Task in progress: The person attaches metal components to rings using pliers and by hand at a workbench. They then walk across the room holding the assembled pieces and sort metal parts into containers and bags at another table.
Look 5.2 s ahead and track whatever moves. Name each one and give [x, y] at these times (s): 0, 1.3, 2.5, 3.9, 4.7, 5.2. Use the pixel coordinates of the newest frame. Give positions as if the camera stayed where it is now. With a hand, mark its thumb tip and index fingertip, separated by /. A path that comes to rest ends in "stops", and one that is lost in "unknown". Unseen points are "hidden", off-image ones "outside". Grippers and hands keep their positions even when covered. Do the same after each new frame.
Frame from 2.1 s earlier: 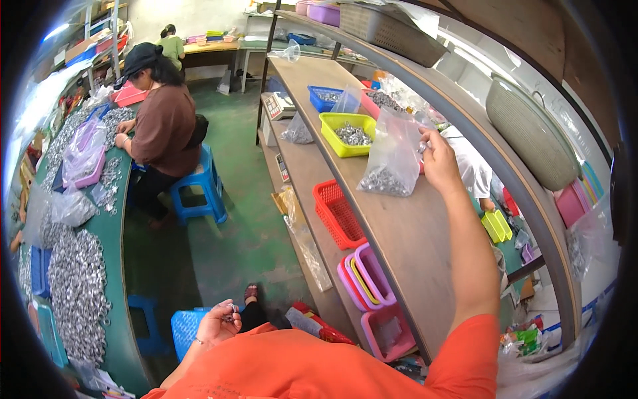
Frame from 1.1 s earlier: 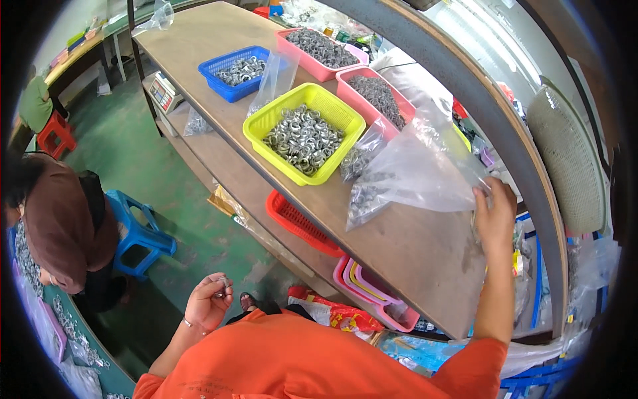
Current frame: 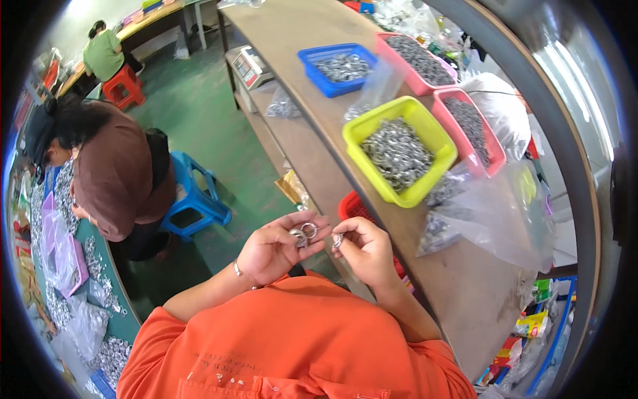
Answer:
silver metal ring: [300, 237] [184, 198] [218, 134] [183, 114] [174, 84] [143, 72]
small bunch of silver metal rings: [338, 240] [236, 193] [237, 129] hidden [237, 75] [193, 51]
left hand: [293, 240]/[316, 212] [185, 201]/[193, 187] [212, 134]/[218, 130] [184, 110]/[192, 108] [172, 80]/[175, 81] [143, 71]/[144, 71]
right hand: [337, 237]/[335, 230] [234, 192]/[230, 186] [232, 135]/[232, 123] [195, 103]/[192, 101] [237, 71]/[238, 73] [196, 47]/[190, 51]

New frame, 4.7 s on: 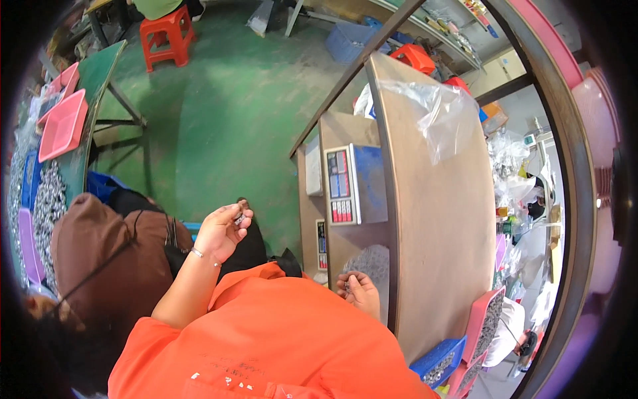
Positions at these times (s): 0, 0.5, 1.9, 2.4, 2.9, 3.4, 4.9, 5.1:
silver metal ring: [239, 217] [182, 115] [130, 35] [118, 13] [109, 3] [96, 4] outside outside
small bunch of silver metal rings: [348, 284] [294, 154] outside outside outside outside outside outside
left hand: [236, 206]/[241, 205] [183, 113]/[186, 110] [129, 33]/[127, 36] [118, 12]/[116, 14] [109, 2]/[106, 4] [97, 4]/[97, 4] outside outside
right hand: [351, 276]/[349, 273] [301, 141]/[289, 144] outside outside outside outside/[110, 1] outside outside

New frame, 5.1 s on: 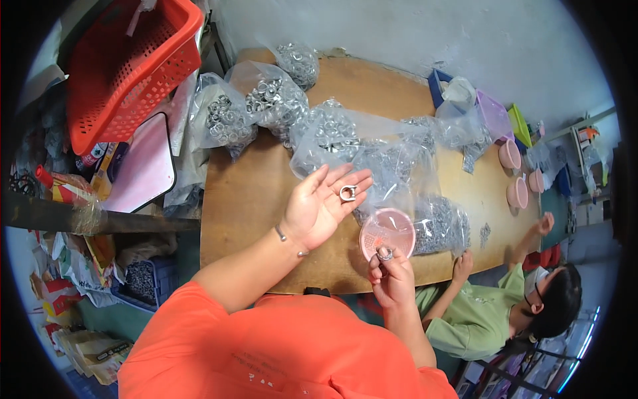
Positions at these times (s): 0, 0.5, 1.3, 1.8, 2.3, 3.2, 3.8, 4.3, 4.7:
silver metal ring: [348, 194] [313, 201] hidden hidden hidden hidden hidden hidden hidden
small bunch of silver metal rings: [385, 254] [367, 251] [383, 259] [345, 244] [352, 252] [346, 262] hidden hidden hidden
left hand: [327, 168]/[353, 165] [306, 199]/[314, 182] [280, 40]/[281, 41] [335, 244]/[345, 229] [208, 120]/[208, 107] [336, 250]/[336, 242] [217, 132]/[214, 129] [211, 105]/[210, 104] [230, 125]/[229, 112]
right hand: [384, 250]/[382, 250] [364, 245]/[363, 245] [381, 254]/[380, 256] [344, 252]/[340, 240] [345, 259]/[354, 230] [357, 271]/[354, 263] [357, 269]/[352, 267] [365, 278]/[359, 275] [371, 285]/[367, 283]

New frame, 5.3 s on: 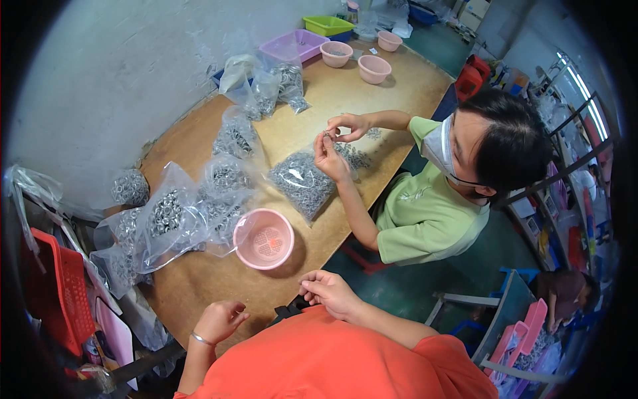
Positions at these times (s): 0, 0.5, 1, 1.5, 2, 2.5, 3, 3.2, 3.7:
left hand: [248, 316]/[243, 309] [279, 326]/[257, 311] [268, 313]/[254, 303] [273, 310]/[254, 301] [280, 311]/[260, 303] [321, 295]/[312, 284] [322, 298]/[319, 283] [322, 296]/[321, 281] [301, 184]/[290, 167]
right hand: [304, 282]/[301, 284] [335, 279]/[330, 280] [360, 275]/[355, 275] [389, 271]/[384, 271] [392, 277]/[387, 276] [404, 288]/[400, 286] [407, 304]/[404, 301] [417, 306]/[416, 302] [438, 320]/[437, 318]

